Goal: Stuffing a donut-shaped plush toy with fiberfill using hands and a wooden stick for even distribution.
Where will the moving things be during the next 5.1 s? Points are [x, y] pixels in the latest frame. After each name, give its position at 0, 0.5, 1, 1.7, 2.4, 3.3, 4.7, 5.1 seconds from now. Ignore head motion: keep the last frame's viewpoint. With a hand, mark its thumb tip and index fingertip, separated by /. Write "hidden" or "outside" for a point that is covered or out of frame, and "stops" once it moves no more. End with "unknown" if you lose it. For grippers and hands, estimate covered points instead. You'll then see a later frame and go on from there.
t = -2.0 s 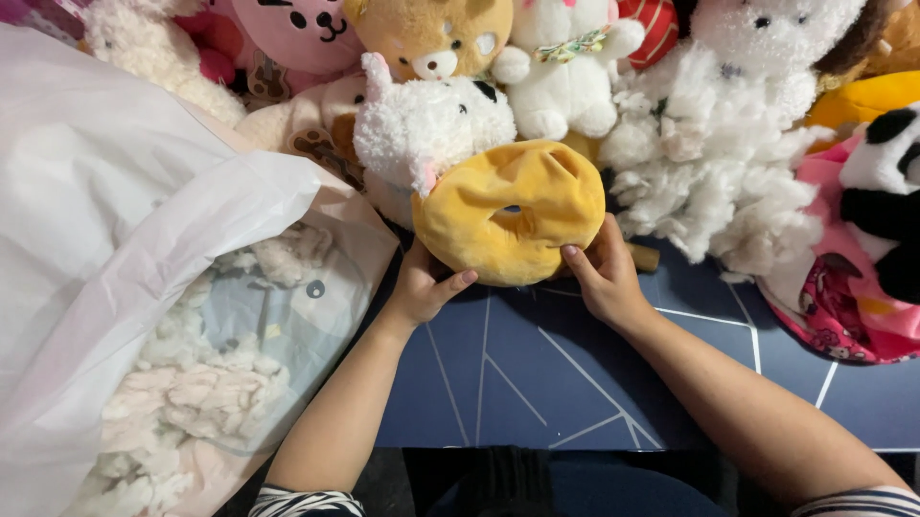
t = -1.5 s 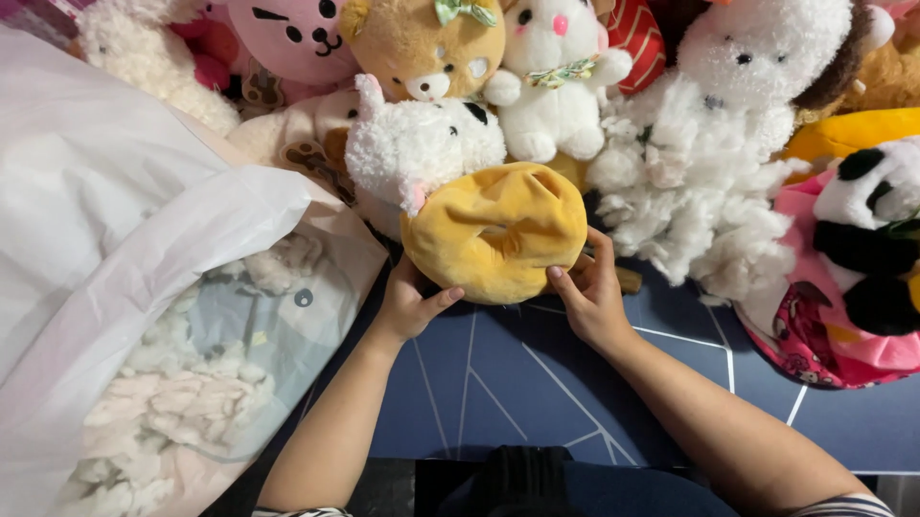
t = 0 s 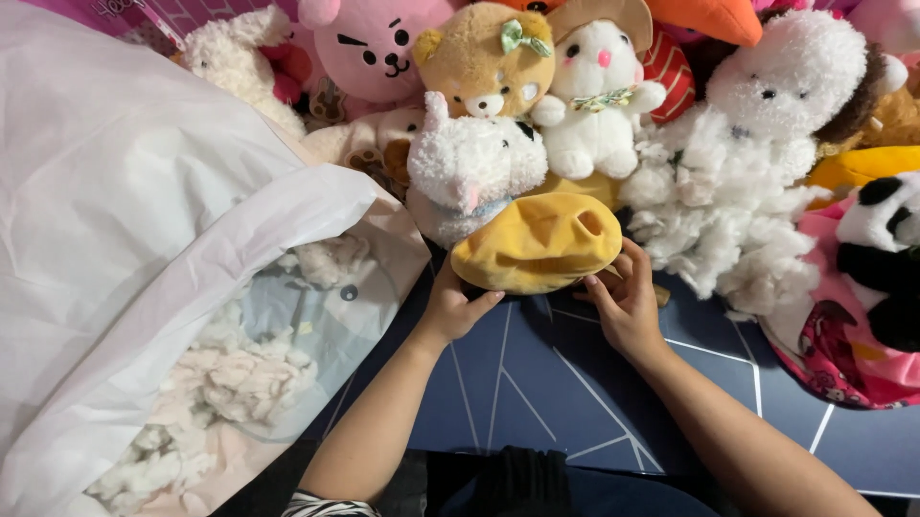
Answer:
yellow donut plush with pink sprinkled icing: [536, 246] [552, 268] [539, 288] [533, 305] [515, 299] [511, 301] [512, 278] [516, 280]
left hand: [504, 288]/[480, 235] [466, 265]/[485, 242] [474, 281]/[486, 244] [485, 286]/[486, 241] [461, 309]/[455, 251] [467, 316]/[460, 248] [462, 309]/[449, 239] [466, 310]/[451, 243]
right hand: [591, 278]/[615, 237] [603, 278]/[621, 247] [607, 284]/[606, 258] [584, 293]/[571, 249] [578, 274]/[585, 244] [553, 314]/[546, 312] [567, 281]/[572, 279] [599, 263]/[591, 278]

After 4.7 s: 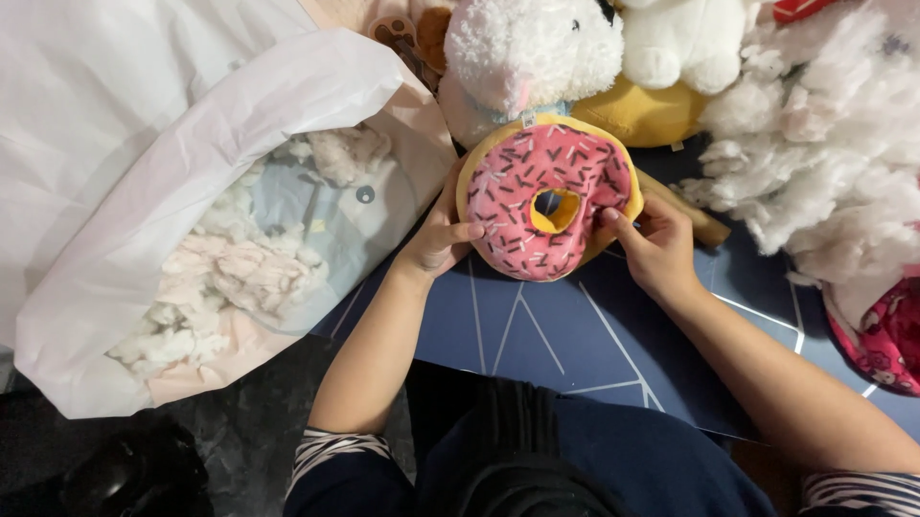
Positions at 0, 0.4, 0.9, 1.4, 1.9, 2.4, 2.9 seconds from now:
yellow donut plush with pink sprinkled icing: [549, 200] [553, 202] [559, 234] [549, 215] [545, 200] [547, 274] [546, 277]
left hand: [488, 230]/[483, 144] [493, 231]/[486, 150] [499, 245]/[507, 173] [490, 216]/[492, 157] [502, 250]/[495, 173] [531, 297]/[522, 220] [508, 254]/[494, 207]
right hand: [610, 211]/[617, 208] [652, 194]/[637, 209] [633, 191]/[632, 197] [653, 194]/[638, 173] [634, 204]/[634, 184] [625, 210]/[622, 194] [624, 207]/[620, 198]

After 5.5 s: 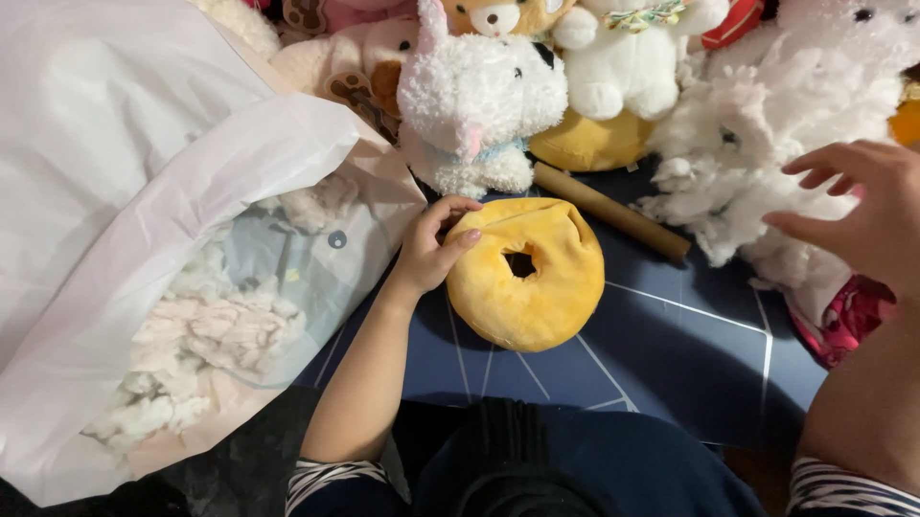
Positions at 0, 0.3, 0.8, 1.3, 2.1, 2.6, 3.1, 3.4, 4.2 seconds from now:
yellow donut plush with pink sprinkled icing: [525, 273] [526, 271] [526, 271] [526, 271] [528, 272] [529, 269] [530, 268] [530, 280] [527, 305]
small tuft of white fiberfill: hidden hidden hidden hidden hidden hidden hidden [752, 150] [592, 221]
left hand: [478, 231]/[480, 213] [478, 230]/[480, 212] [479, 230]/[481, 212] [479, 232]/[481, 213] [478, 230]/[482, 213] [484, 230]/[481, 207] [491, 232]/[484, 203] [486, 256]/[476, 188] [508, 279]/[508, 218]
right hand: [769, 212]/[802, 154] [780, 189]/[787, 182] [796, 209]/[793, 148] [789, 173]/[797, 174] [780, 199]/[771, 155] unknown

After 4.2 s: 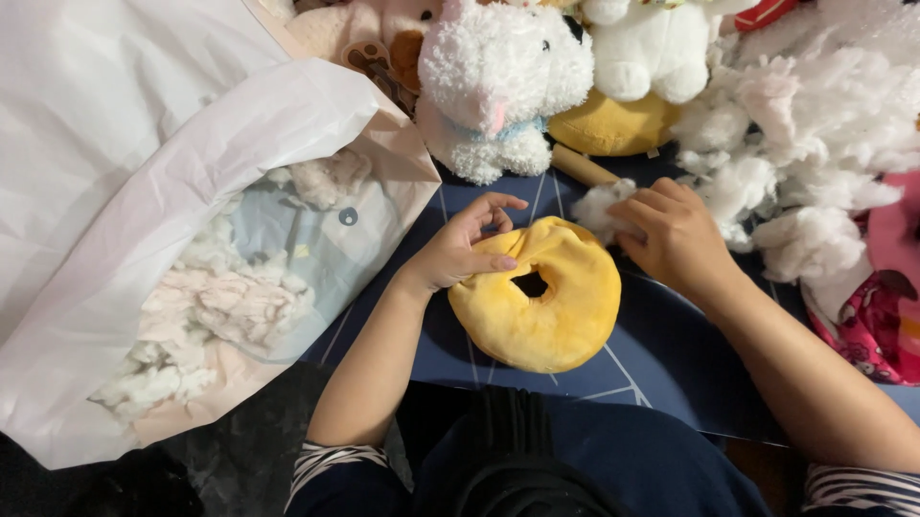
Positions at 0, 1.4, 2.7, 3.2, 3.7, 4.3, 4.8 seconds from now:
small tuft of white fiberfill: [604, 210] [556, 249] [551, 230] [579, 220] [591, 213] [565, 222] [574, 237]
left hand: [516, 266]/[519, 204] [557, 229]/[555, 224] [549, 211]/[549, 208] [548, 208]/[548, 206] [551, 216]/[547, 214] [553, 241]/[542, 231] [557, 233]/[558, 227]
right hand: [615, 233]/[613, 216] [556, 253]/[554, 251] [554, 245]/[551, 236] [574, 223]/[572, 208] [587, 225]/[585, 203] [570, 212]/[557, 205] [565, 239]/[565, 227]

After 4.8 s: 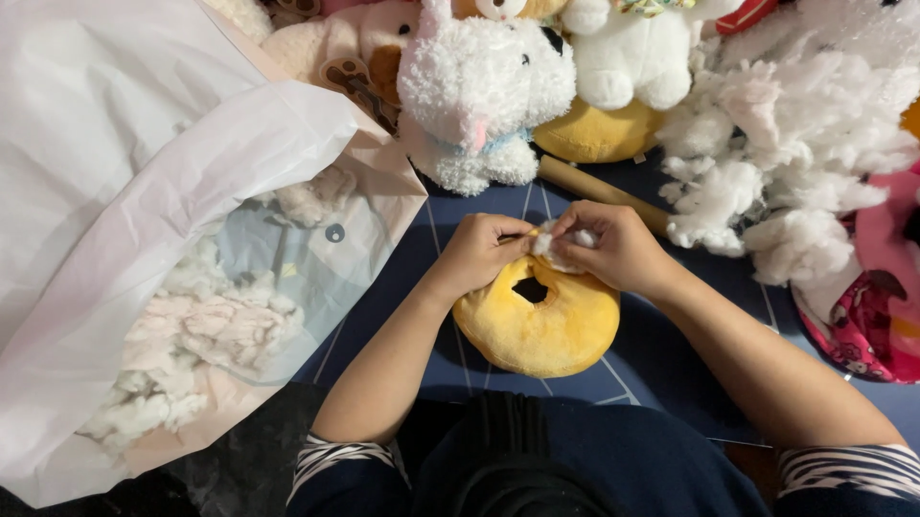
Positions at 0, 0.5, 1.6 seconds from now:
left hand: [545, 244]/[546, 237] [562, 252]/[565, 244] [549, 237]/[553, 237]
right hand: [553, 249]/[553, 237] [571, 267]/[552, 216] [554, 259]/[559, 247]

